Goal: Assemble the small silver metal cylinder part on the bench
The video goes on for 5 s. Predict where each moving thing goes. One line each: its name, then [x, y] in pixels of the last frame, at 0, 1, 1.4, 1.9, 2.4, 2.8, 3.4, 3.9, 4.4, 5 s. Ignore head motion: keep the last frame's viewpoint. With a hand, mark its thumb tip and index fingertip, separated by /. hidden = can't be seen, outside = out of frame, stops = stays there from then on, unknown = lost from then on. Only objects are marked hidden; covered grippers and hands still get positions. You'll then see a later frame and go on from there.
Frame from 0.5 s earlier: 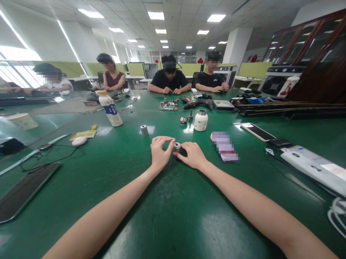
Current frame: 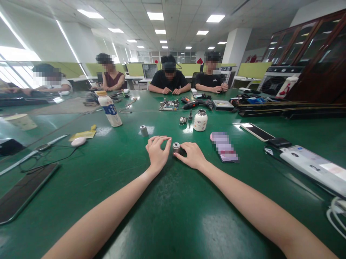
left hand: [171, 141]/[171, 141] [175, 144]/[177, 142] [171, 141]/[171, 141] [171, 143]/[170, 143] [176, 144]/[179, 142] [176, 144]/[177, 145] [176, 144]/[177, 142] [171, 142]/[171, 142] [171, 143]/[171, 144] [175, 143]/[176, 143]

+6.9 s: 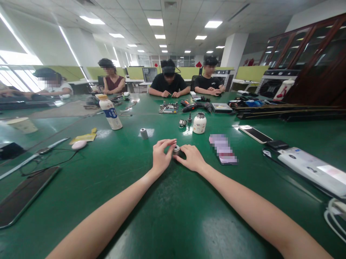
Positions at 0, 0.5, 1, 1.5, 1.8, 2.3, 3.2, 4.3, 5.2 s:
left hand: [174, 145]/[176, 141] [176, 144]/[175, 141] [171, 143]/[171, 140] [177, 145]/[174, 143] [169, 143]/[165, 142] [169, 144]/[167, 142] [175, 147]/[177, 142] [168, 149]/[169, 145] [172, 146]/[171, 143]

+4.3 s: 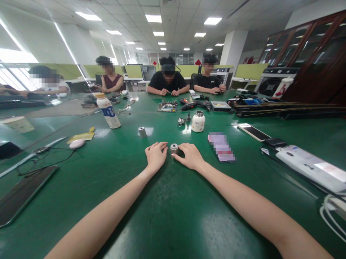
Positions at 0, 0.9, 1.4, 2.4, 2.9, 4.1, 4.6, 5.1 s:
left hand: [166, 147]/[168, 144] [170, 144]/[169, 142] [174, 145]/[173, 143] [167, 145]/[165, 144] [171, 144]/[174, 142] [175, 145]/[173, 140] [165, 147]/[164, 143] [173, 143]/[171, 141]

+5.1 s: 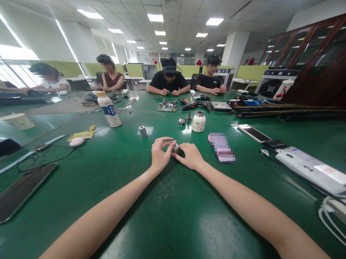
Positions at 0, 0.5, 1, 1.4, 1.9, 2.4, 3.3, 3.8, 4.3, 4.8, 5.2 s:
left hand: [173, 143]/[171, 141] [172, 143]/[169, 140] [165, 142]/[163, 139] [166, 144]/[164, 141] [174, 145]/[172, 142] [174, 144]/[171, 141] [174, 144]/[174, 141] [173, 144]/[171, 141] [168, 141]/[165, 139] [167, 145]/[165, 141] [177, 145]/[173, 142]

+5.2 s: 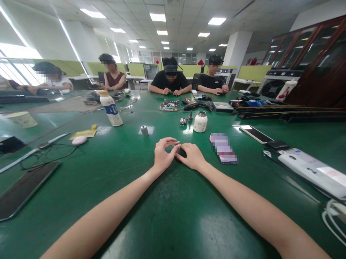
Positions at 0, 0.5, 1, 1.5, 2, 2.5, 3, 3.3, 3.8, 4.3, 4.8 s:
left hand: [179, 145]/[175, 141] [176, 143]/[173, 140] [178, 144]/[175, 141] [177, 145]/[174, 139] [169, 147]/[168, 143] [175, 143]/[175, 140] stops

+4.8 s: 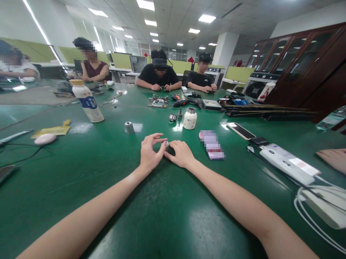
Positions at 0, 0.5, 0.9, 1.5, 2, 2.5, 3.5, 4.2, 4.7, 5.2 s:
left hand: [165, 142]/[164, 138] [164, 143]/[164, 138] [162, 140]/[159, 139] [159, 145]/[157, 140] [165, 141]/[162, 138] [166, 142]/[162, 139] [158, 145]/[157, 141] [164, 142]/[163, 138] [164, 142]/[161, 137] [156, 143]/[155, 142]

